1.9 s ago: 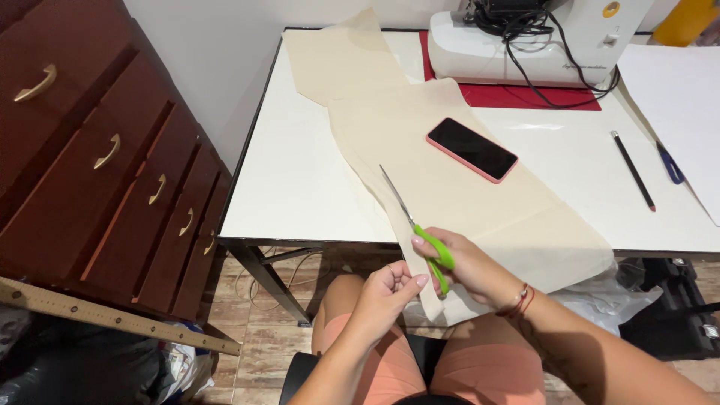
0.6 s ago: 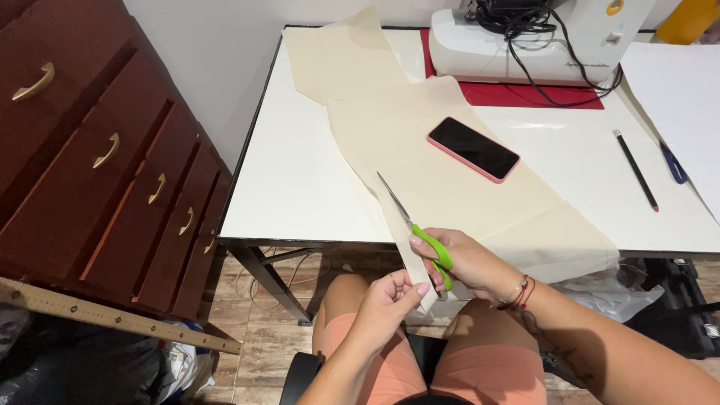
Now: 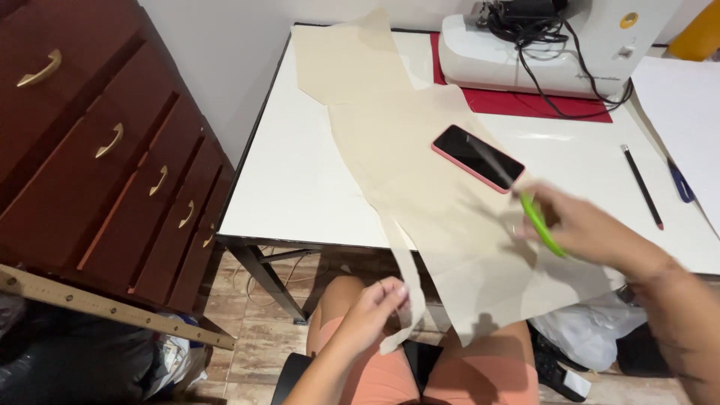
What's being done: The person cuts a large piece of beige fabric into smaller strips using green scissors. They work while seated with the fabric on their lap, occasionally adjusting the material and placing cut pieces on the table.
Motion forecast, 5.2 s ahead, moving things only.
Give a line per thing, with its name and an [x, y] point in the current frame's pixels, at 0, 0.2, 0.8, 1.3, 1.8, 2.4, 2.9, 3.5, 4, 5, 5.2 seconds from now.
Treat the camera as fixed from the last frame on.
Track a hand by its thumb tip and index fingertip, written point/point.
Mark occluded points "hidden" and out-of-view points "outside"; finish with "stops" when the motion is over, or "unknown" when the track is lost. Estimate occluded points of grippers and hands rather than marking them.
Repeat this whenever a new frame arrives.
green-handled scissors: [522, 198] [496, 161] [509, 188] [512, 175] [461, 163] [504, 265] [511, 318] [459, 290] [456, 290] [454, 287] [450, 271]
smartphone in pink case: [478, 158] [474, 154] [491, 173] [497, 181] [449, 173] [455, 176] stops
large beige fabric piece: [461, 211] [452, 204] [455, 206] [468, 218] [465, 228] [471, 220] stops
beige fabric offcut with long narrow strip: [409, 281] [410, 264] [416, 278] [415, 266] [426, 278] [422, 283] [431, 290] [434, 288] [434, 288] [426, 272] [423, 267]
left hand: [404, 288]/[405, 308] [407, 271]/[412, 282] [436, 288]/[438, 277] [432, 268]/[443, 269] [446, 286]/[457, 297] [413, 264]/[415, 262] [423, 270]/[411, 283] [428, 272]/[424, 276] [430, 276]/[431, 278] [430, 277]/[428, 283] [433, 277]/[434, 278]
right hand: [513, 235]/[509, 212] [481, 189]/[501, 148] [505, 209]/[508, 175] [496, 207]/[516, 170] [449, 196]/[467, 156] [512, 296]/[482, 274] [525, 323]/[504, 356] [467, 302]/[444, 303] [463, 309]/[443, 304] [460, 310]/[442, 297] [448, 285]/[442, 298]

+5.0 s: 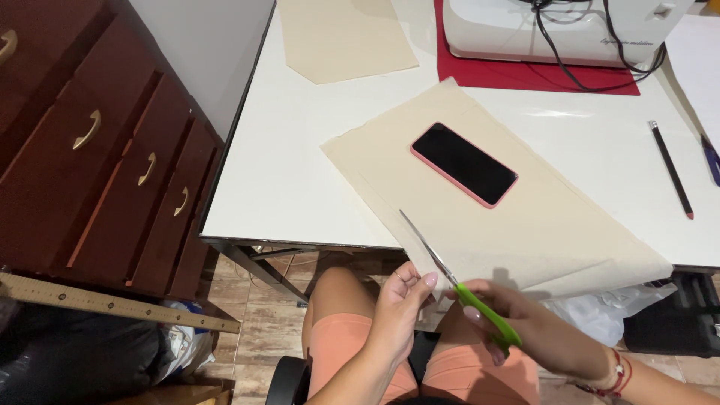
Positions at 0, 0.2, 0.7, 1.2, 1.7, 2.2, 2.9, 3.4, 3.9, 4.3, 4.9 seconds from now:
green-handled scissors: [459, 289] [454, 273] [449, 273] [445, 266] [426, 244] [422, 247] [406, 224] [404, 226] [404, 225] [403, 225] [392, 208]
beige fabric offcut with long narrow strip: [429, 270] [426, 267] [418, 267] [411, 264] [394, 254] [393, 253] [384, 247] [384, 247] [381, 247] stops
left hand: [433, 276]/[431, 282] [436, 276]/[438, 276] [434, 277]/[436, 276] [431, 282]/[432, 290] [424, 280]/[416, 295] [421, 285]/[425, 287] [420, 290]/[420, 296] [419, 293]/[418, 298] [418, 292]/[416, 300] stops
right hand: [465, 315]/[445, 298] [452, 290]/[446, 301] [450, 291]/[441, 303] [441, 285]/[429, 288] [424, 258]/[422, 271] [420, 267]/[411, 268] [400, 234]/[407, 254] [399, 238]/[404, 252] [399, 235]/[403, 250] [398, 239]/[397, 248] [384, 215]/[398, 237]

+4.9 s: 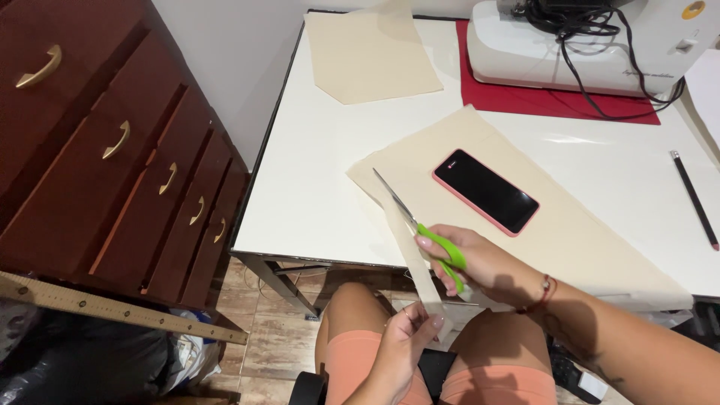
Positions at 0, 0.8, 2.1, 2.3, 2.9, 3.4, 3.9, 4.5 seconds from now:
green-handled scissors: [422, 231] [408, 221] [530, 187] [566, 204] [561, 220] [546, 161] [536, 149] [518, 175]
smartphone in pink case: [486, 192] [486, 192] [507, 192] [528, 212] [530, 227] [525, 166] [514, 152] [501, 180]
large beige fabric piece: [506, 237] [509, 236] [473, 232] [455, 236] [455, 232] [505, 247] [502, 222] [502, 225]
beige fabric offcut with long narrow strip: [419, 271] [410, 274] hidden hidden hidden [440, 367] [440, 367] [447, 356]
left hand: [440, 316]/[437, 325] [436, 318]/[439, 318] [399, 196]/[387, 164] [363, 196]/[348, 167] [360, 210]/[337, 175] [403, 303]/[384, 258] [380, 301]/[336, 269] [444, 316]/[441, 298]
right hand: [415, 237]/[427, 259] [403, 230]/[420, 246] [503, 225]/[533, 180] [530, 243]/[563, 198] [528, 259]/[563, 213] [520, 191]/[560, 157] [515, 185]/[546, 140] [494, 206]/[531, 170]

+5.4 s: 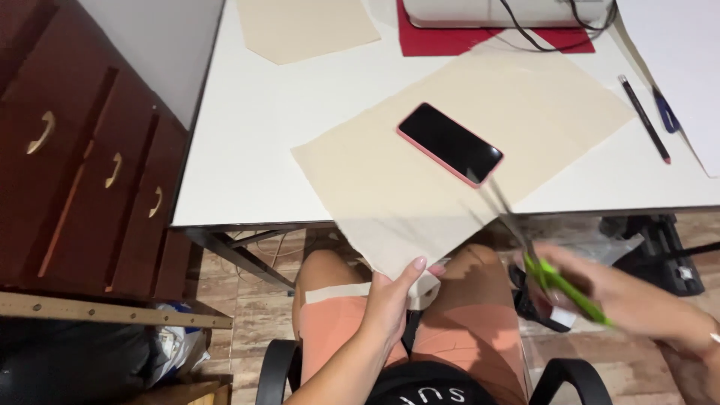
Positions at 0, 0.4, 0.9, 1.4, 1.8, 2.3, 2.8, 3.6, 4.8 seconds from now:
green-handled scissors: [536, 262] [507, 325] [471, 303] [469, 303] [467, 304] [466, 303] [452, 276] [451, 279] [431, 246]
beige fabric offcut with long narrow strip: [362, 231] [425, 211] [428, 203] [423, 203] [414, 207] [414, 205] [416, 201] [400, 207] [376, 171]
left hand: [422, 259]/[421, 240] [428, 261]/[424, 251] [428, 265]/[416, 242] [428, 264]/[413, 240] [428, 265]/[414, 242] [430, 265]/[418, 240] [429, 264]/[418, 240] [428, 268]/[419, 244] [401, 248]/[403, 239]
right hand: [540, 297]/[510, 262] [528, 355]/[500, 316] [476, 339]/[459, 320] [471, 335]/[457, 319] [468, 333]/[450, 315] [470, 338]/[454, 314] [449, 293]/[446, 308] [449, 302]/[433, 293] [426, 266]/[422, 270]

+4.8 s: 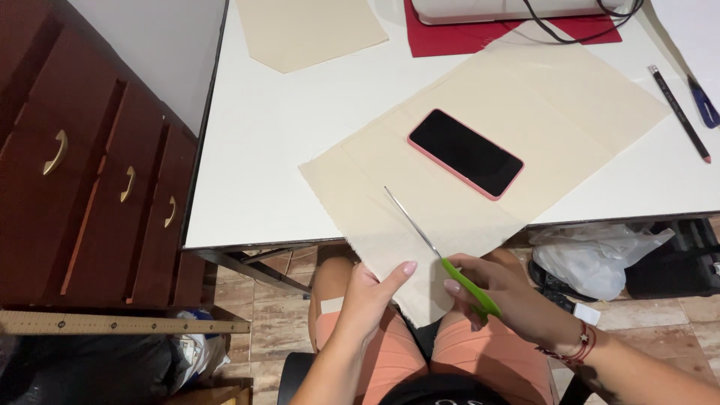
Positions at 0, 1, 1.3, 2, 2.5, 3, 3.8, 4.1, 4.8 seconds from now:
green-handled scissors: [444, 262] [430, 243] [423, 236] [416, 231] [403, 214] [401, 215] [385, 193] [383, 194] [376, 189]
right hand: [440, 284]/[436, 287] [428, 257]/[435, 274] [422, 251]/[437, 271] [417, 247]/[420, 263] [404, 230]/[412, 249] [399, 234]/[410, 248] [384, 201]/[416, 226] [382, 207]/[402, 223] [372, 202]/[390, 220]

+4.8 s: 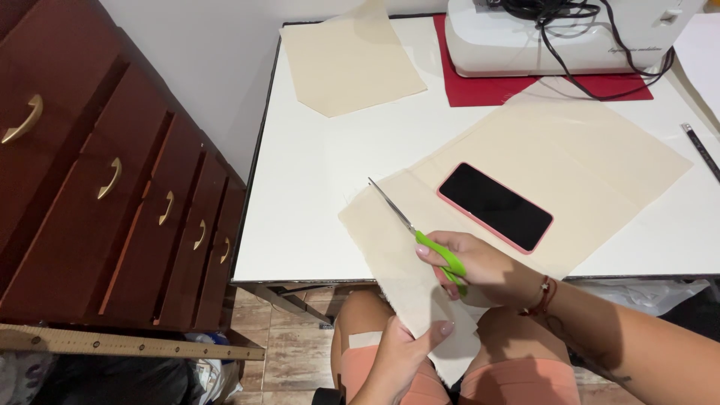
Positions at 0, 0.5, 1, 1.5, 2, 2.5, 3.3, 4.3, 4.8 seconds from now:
green-handled scissors: [419, 235] [407, 223] [407, 220] [575, 180] [629, 195] [611, 203] [509, 202] [471, 143] [506, 169]
smartphone in pink case: [495, 207] [495, 207] [495, 207] [495, 207] [495, 207] [495, 207] [491, 210] [458, 155] [490, 182]
large beige fabric piece: [518, 207] [521, 199] [531, 198] [531, 198] [531, 198] [531, 198] [529, 198] [468, 216] [470, 212]
beige fabric offcut with long narrow strip: [408, 281] [410, 284] [407, 294] [357, 338] outside [351, 100] stops
left hand: [452, 322]/[453, 301] [453, 326]/[456, 312] [445, 340]/[445, 315] [331, 402]/[339, 381] outside [316, 90]/[317, 75] [428, 192]/[434, 172] [448, 311]/[443, 273] [465, 307]/[455, 276]
right hand: [415, 248]/[431, 265] [403, 232]/[427, 255] [402, 234]/[410, 247] [557, 204]/[552, 180] [604, 215]/[616, 191] [586, 224]/[606, 195] [504, 248]/[513, 191] [468, 181]/[473, 133] [494, 212]/[514, 159]

